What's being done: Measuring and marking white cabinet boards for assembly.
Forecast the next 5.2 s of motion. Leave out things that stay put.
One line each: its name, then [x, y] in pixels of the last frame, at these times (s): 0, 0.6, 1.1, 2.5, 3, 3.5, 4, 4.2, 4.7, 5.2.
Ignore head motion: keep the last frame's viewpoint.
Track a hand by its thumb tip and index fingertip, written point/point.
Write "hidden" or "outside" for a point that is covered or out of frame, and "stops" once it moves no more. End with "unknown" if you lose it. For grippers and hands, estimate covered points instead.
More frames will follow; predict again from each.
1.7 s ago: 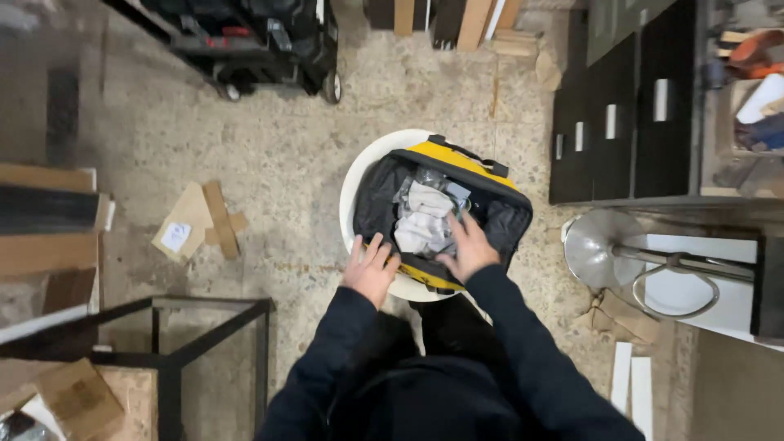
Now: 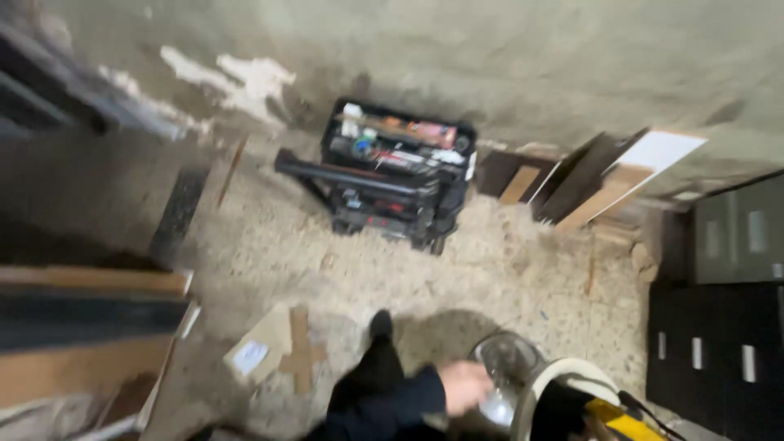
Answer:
green tape roll: [364, 148] [364, 148] [364, 148] outside outside hidden hidden hidden hidden hidden
left hand: [478, 402]/[481, 399] [354, 141]/[337, 149] [354, 149]/[343, 149] outside outside unknown
right hand: [559, 423]/[576, 403] [494, 245]/[501, 234] [416, 144]/[418, 126] outside outside unknown

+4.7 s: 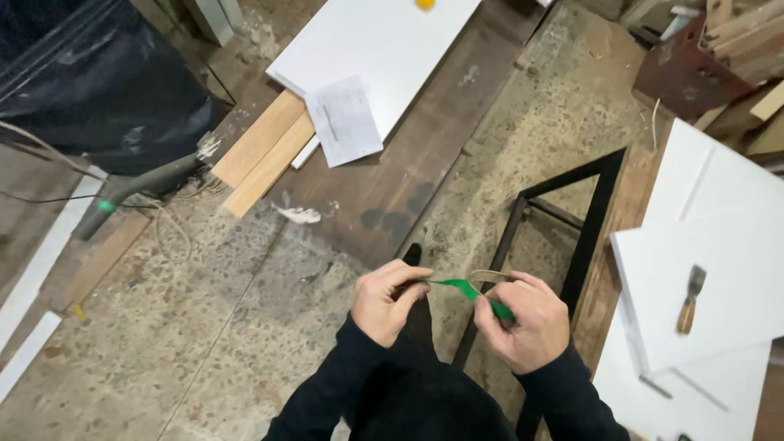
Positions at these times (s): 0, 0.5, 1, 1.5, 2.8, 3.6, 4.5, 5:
green tape roll: [492, 295] [533, 117] [468, 96] [453, 84] stops
green tape strip: [451, 283] [488, 119] [441, 19] [395, 61] [319, 58] stops
left hand: [421, 284]/[425, 271] [464, 84]/[458, 88] outside/[448, 1] [376, 40]/[378, 46] [302, 50]/[295, 62] [304, 46]/[300, 38] [308, 59]/[297, 61] [302, 58]/[297, 64]
right hand: [478, 298]/[489, 303] [514, 86]/[533, 90] [471, 73]/[469, 67] [405, 20]/[401, 35] [315, 37]/[335, 26] [318, 37]/[335, 28] [319, 36]/[335, 28] [307, 38]/[331, 29]

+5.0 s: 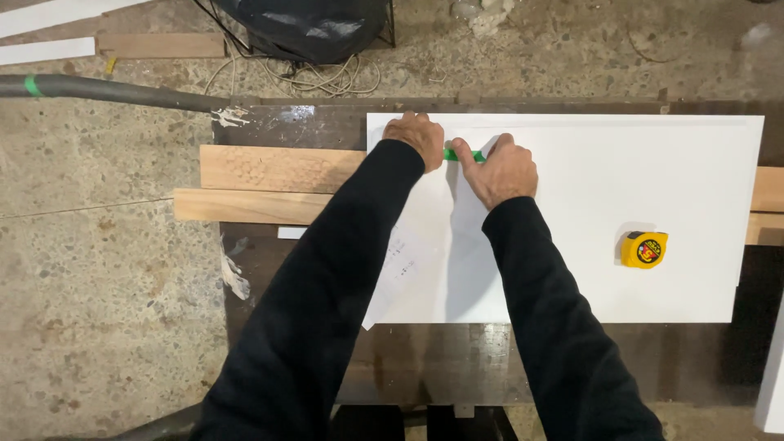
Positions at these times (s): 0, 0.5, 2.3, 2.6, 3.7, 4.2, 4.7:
green tape strip: [458, 154] [458, 156] [469, 143] stops
blue ballpoint pen: hidden hidden hidden hidden outside outside [547, 249]
left hand: [432, 147]/[423, 141] [432, 153]/[415, 140] outside outside outside outside [406, 271]/[407, 237]

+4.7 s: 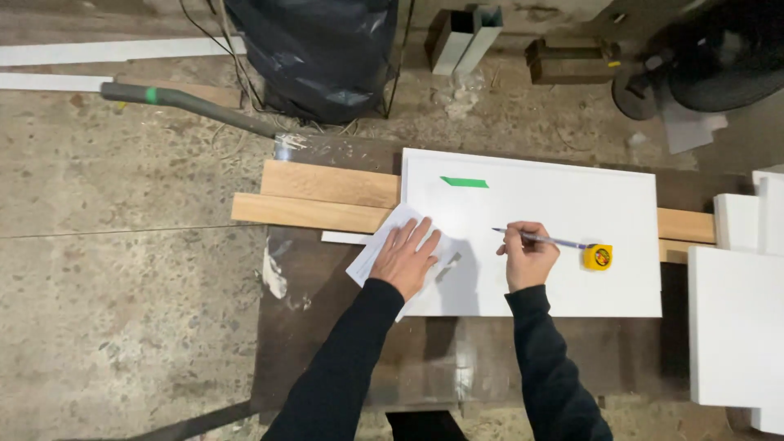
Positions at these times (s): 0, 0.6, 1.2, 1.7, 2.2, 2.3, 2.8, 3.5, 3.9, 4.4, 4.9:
blue ballpoint pen: [539, 238] [493, 194] [496, 196] [497, 196] [497, 196] [501, 195] [502, 194] [503, 194] [514, 206] [502, 226] [502, 226]
yellow tape measure: [598, 257] [598, 257] [598, 257] [598, 257] [598, 257] [598, 257] [598, 257] [598, 257] [598, 257] [601, 251] [548, 399]
left hand: [435, 261]/[437, 234] [447, 202]/[449, 172] [447, 200]/[449, 171] [447, 200]/[450, 171] [447, 200]/[449, 170] [447, 200]/[450, 170] [447, 200]/[450, 170] [447, 199]/[450, 169] [448, 202]/[451, 172] [489, 229]/[488, 207] [535, 359]/[532, 362]
right hand: [511, 227]/[511, 224] [464, 179]/[466, 178] [465, 178]/[466, 177] [468, 178]/[469, 177] [470, 177]/[470, 177] [470, 177]/[471, 177] [473, 175]/[474, 176] [478, 173]/[479, 176] [488, 196]/[486, 203] [583, 261]/[621, 239] [584, 407]/[587, 380]

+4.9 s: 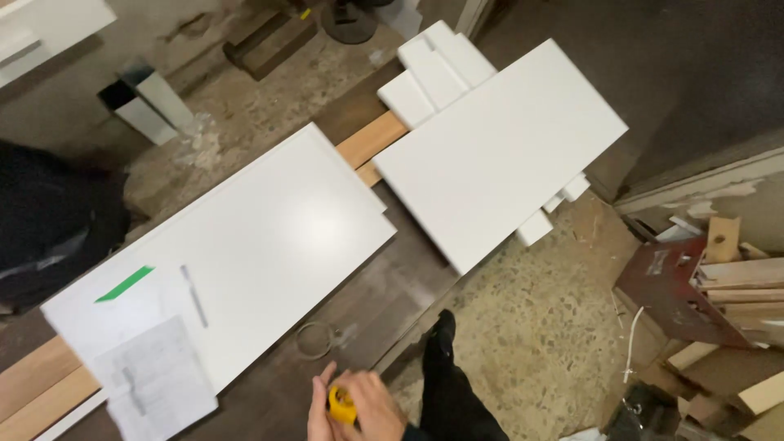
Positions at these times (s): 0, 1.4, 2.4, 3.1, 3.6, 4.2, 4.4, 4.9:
yellow tape measure: [342, 403] [259, 258] [259, 258] [259, 258] [259, 258] [229, 256] [276, 223] [450, 153]
creased paper sheet: [157, 380] [157, 380] [157, 380] [157, 380] [157, 380] [157, 380] [157, 380] [102, 401]
plain white cabinet board: [500, 153] [520, 152] [375, 255] [355, 242] [348, 255] [326, 277] [328, 277] [315, 274]
left hand: [317, 374]/[334, 368] [402, 255]/[408, 270] [440, 383]/[449, 370] [387, 390]/[399, 381] [356, 404]/[379, 387] [291, 423]/[299, 413] [288, 424]/[300, 417] [148, 407]/outside
right hand: [344, 401]/[341, 370] [587, 73]/[594, 93] [314, 140]/[314, 113] [404, 193]/[406, 153] [374, 219]/[362, 191] [227, 269]/[201, 236] [277, 235]/[272, 205] [448, 156]/[463, 137]

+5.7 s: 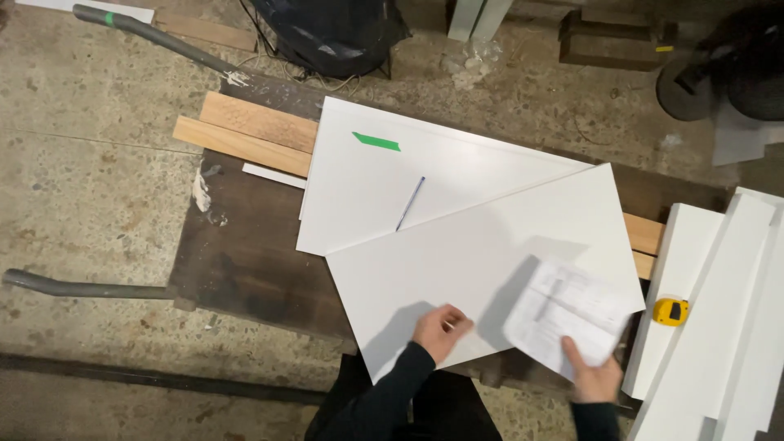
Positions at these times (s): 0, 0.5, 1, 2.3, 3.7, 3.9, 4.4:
blue ballpoint pen: [410, 203] [389, 182] [323, 289] [228, 297] [268, 218] [290, 213] [228, 327]
creased paper sheet: [567, 316] [688, 325] [688, 325] hidden hidden hidden hidden
plain white cabinet board: [484, 267] [484, 267] [485, 278] [354, 372] [382, 338] stops
white cabinet board with green label: [416, 172] [416, 172] [416, 172] [416, 172] [449, 206] [441, 211] [395, 315]
left hand: [459, 312]/[458, 310] [385, 205]/[380, 201] [321, 298]/[330, 306] [221, 304]/[228, 305] [270, 230]/[273, 233] [290, 220]/[291, 228] [232, 331]/[233, 335]
right hand: [568, 339]/[582, 333] [590, 325]/[635, 311] [600, 272]/[646, 277] [471, 409]/[493, 423] [540, 295]/[554, 314] [525, 311]/[543, 328] [482, 400]/[505, 421]

